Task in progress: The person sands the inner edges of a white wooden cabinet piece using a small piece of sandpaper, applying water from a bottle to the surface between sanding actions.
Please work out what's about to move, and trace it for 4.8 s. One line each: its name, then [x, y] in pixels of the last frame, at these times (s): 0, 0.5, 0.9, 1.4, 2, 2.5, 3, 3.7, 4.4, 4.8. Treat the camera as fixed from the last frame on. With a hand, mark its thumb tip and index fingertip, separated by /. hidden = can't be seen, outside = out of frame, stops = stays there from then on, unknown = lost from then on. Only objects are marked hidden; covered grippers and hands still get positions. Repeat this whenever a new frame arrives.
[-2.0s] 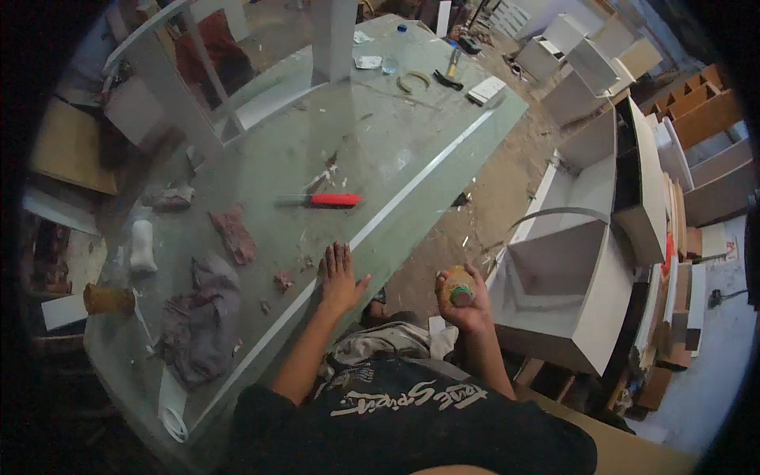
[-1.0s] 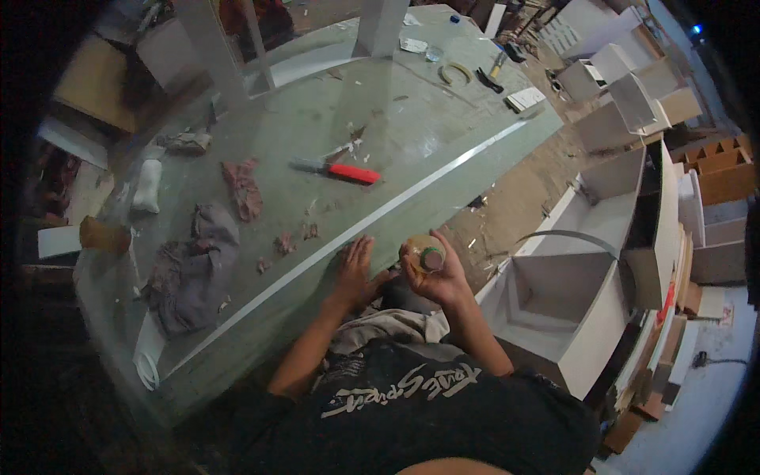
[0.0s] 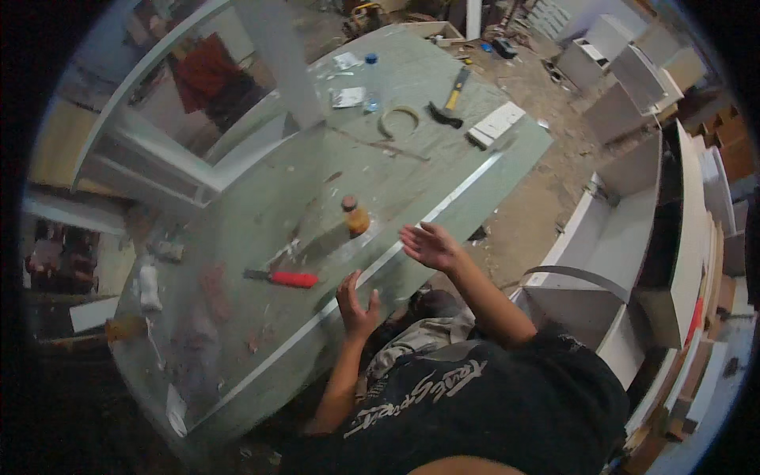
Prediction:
worn white sandpaper piece: [347, 61] [347, 61] [347, 61] [347, 61] [347, 61] [347, 61] [347, 61] [340, 67] [357, 55] [380, 57]
left hand: [375, 292]/[359, 273] [488, 206]/[486, 190] [499, 188]/[497, 169] [490, 210]/[485, 194] [501, 151]/[494, 143] [498, 89]/[490, 82] [425, 50]/[418, 45] [334, 85]/[326, 94] [362, 74]/[365, 85] [377, 75]/[388, 79]
right hand: [424, 219]/[406, 226] [568, 220]/[565, 222] [609, 211]/[606, 217] [584, 139]/[586, 142] [556, 118]/[557, 119] [517, 78]/[516, 82] [424, 51]/[424, 54] [384, 39]/[386, 42] [303, 83]/[302, 86] [261, 111]/[259, 116]

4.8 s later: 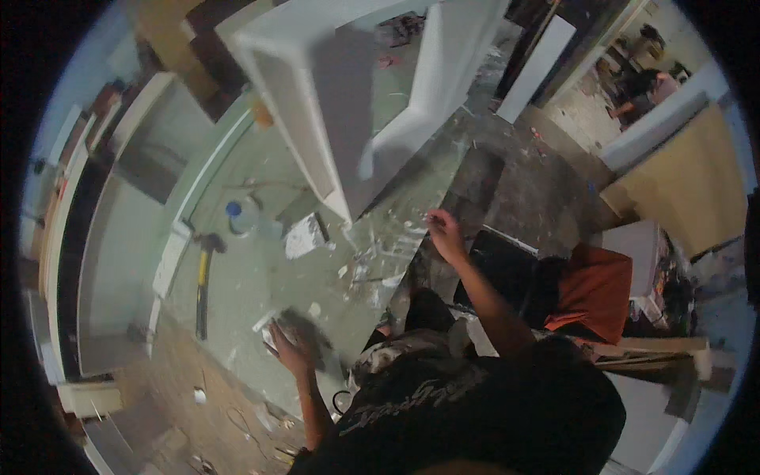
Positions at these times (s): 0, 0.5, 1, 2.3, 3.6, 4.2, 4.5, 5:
small pink cloth: hidden hidden hidden [475, 141] [447, 168] [444, 195] [427, 185] [399, 214]
worn white sandpaper piece: [273, 332] [287, 348] stops
left hand: [296, 330]/[275, 320] [354, 266]/[353, 260] [381, 321]/[378, 323] [471, 195]/[432, 185] [309, 265]/[295, 261] [425, 210]/[401, 206] [396, 207]/[397, 210] [395, 249]/[388, 241]
right hand: [428, 221]/[428, 215] [367, 94]/[378, 79] [374, 105]/[378, 93] [485, 99]/[464, 101] [422, 141]/[429, 167] [419, 142]/[410, 163] [442, 152]/[425, 166] [426, 219]/[406, 212]

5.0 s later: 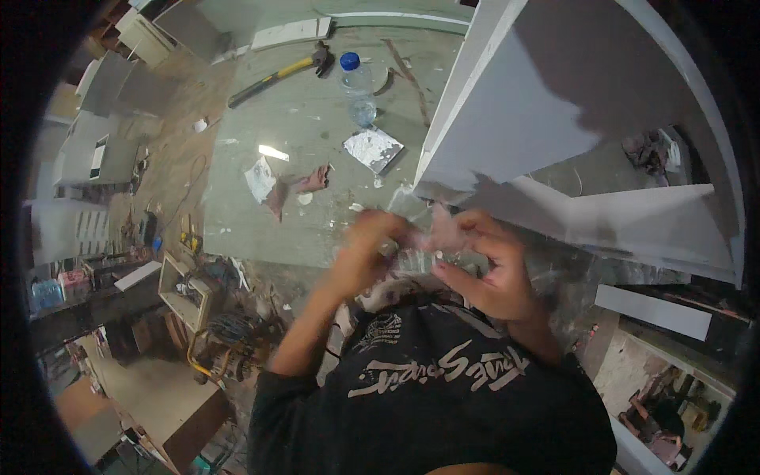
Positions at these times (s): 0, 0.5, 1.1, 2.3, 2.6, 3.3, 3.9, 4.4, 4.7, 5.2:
red utility knife: hidden hidden hidden [431, 300] [387, 380] [334, 312] [365, 367] [385, 221] [382, 213] [376, 207]
small pink cloth: [437, 230] [372, 219] [312, 211] [245, 271] [267, 384] [286, 421] [257, 392] [232, 426] [211, 402] [194, 397]
torn pink cloth scrap: [297, 189] [288, 164] [282, 161] stops
left hand: [400, 243]/[404, 231] [290, 214]/[290, 215] [321, 228]/[320, 226] [251, 312]/[235, 300] [280, 431]/[251, 427] outside [252, 470]/[260, 422] [207, 446]/[235, 392] [183, 415]/[206, 359] [169, 419]/[181, 346]
right hand: [440, 272]/[436, 243] [432, 265]/[432, 253] [528, 115]/[543, 116] [377, 295]/[387, 265] [292, 374]/[268, 356] [329, 465]/[334, 451] [307, 414]/[285, 362] [378, 209]/[368, 209] [407, 211]/[376, 202] [392, 228]/[371, 234]

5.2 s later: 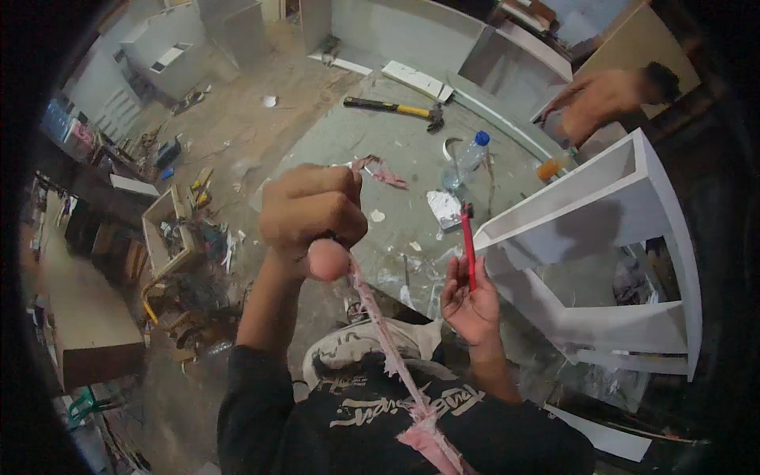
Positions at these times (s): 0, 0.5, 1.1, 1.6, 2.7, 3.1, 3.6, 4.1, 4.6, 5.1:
red utility knife: [468, 243] [480, 241] [414, 339] [444, 250] [400, 223] stops
small pink cloth: [362, 291] [348, 299] [295, 270] [265, 252] [287, 246] [301, 236] [295, 264] [316, 252] [327, 234] [334, 246]
left hand: [329, 296]/[343, 238] [318, 247]/[328, 247] [310, 147]/[308, 179] [271, 243]/[276, 229] [251, 211]/[314, 186] [264, 214]/[327, 187] [271, 234]/[309, 214] [282, 223]/[322, 194] [312, 215]/[353, 191] [329, 235]/[350, 214]
right hand: [481, 261]/[467, 258] [475, 270]/[464, 238] [493, 357]/[465, 332] [445, 262]/[445, 250] [410, 249]/[417, 227] [463, 394]/[465, 375] [450, 245]/[453, 234] [347, 270]/[347, 261] [354, 268]/[358, 253] [353, 270]/[357, 262]

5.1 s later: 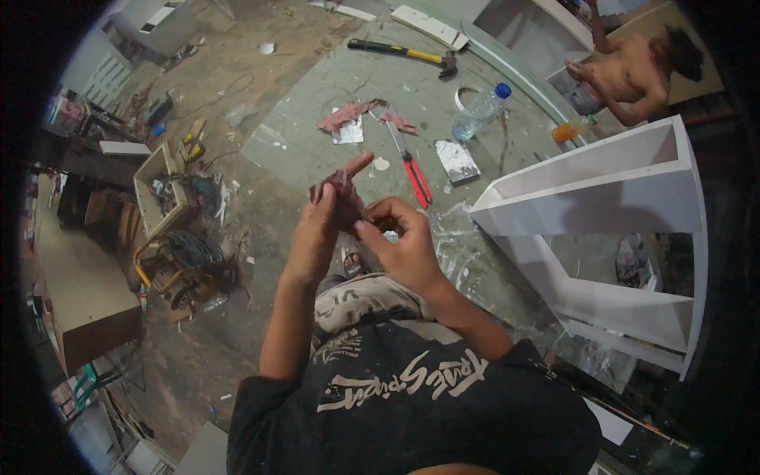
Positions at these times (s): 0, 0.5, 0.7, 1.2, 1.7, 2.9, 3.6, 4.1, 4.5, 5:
clear bottle with blue cap: [481, 112] [481, 112] [481, 112] [485, 107] [423, 182] [381, 251] [391, 189] [357, 154] [431, 146] [431, 146]
small pink cloth: [342, 199] [380, 244] [399, 229] [495, 256] [482, 201] [411, 239] [542, 218] [700, 244] [693, 268] [691, 292]
left hand: [338, 188]/[362, 163] [389, 256]/[392, 201] [402, 229]/[396, 167] [488, 131]/[474, 92] [430, 205]/[426, 154] [382, 281]/[359, 243] [399, 211]/[387, 166] [381, 170]/[356, 143] [454, 187]/[428, 150] [685, 148]/[663, 130]
right hand: [362, 226]/[367, 217] [385, 228]/[379, 224] [401, 231]/[395, 225] [496, 257]/[496, 249] [487, 210]/[492, 199] [410, 231]/[405, 234] [544, 226]/[546, 218] [692, 264]/[707, 255] [681, 284]/[696, 277] [681, 310]/[696, 298]

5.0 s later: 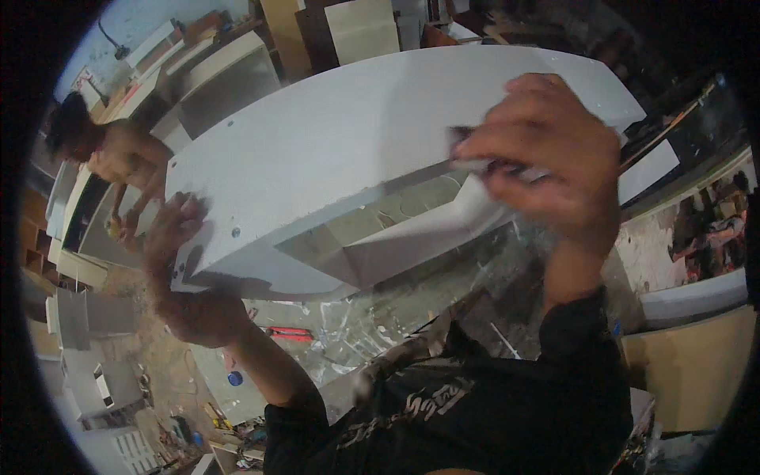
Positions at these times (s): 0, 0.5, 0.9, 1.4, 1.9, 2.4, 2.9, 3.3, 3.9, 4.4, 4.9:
small pink cloth: [463, 145] [392, 179] [366, 173] [357, 172] [411, 164] [417, 164] [376, 181] [374, 178] [482, 153] [545, 143] [471, 158]
left hand: [154, 298]/[183, 214] [162, 312]/[191, 233] [160, 315]/[184, 238] [166, 302]/[184, 231] [169, 291]/[188, 226] [170, 279]/[188, 225] [174, 275]/[190, 220] [181, 272]/[194, 221] [177, 274]/[190, 223] [151, 306]/[162, 264] [145, 315]/[157, 269]
right hand: [494, 173]/[474, 145] [436, 209]/[409, 179] [408, 228]/[379, 188] [397, 215]/[379, 187] [426, 194]/[408, 165] [441, 187]/[424, 159] [396, 213]/[371, 174] [383, 210]/[376, 183] [296, 270]/[297, 244] [545, 169]/[536, 147] [483, 200]/[474, 164]

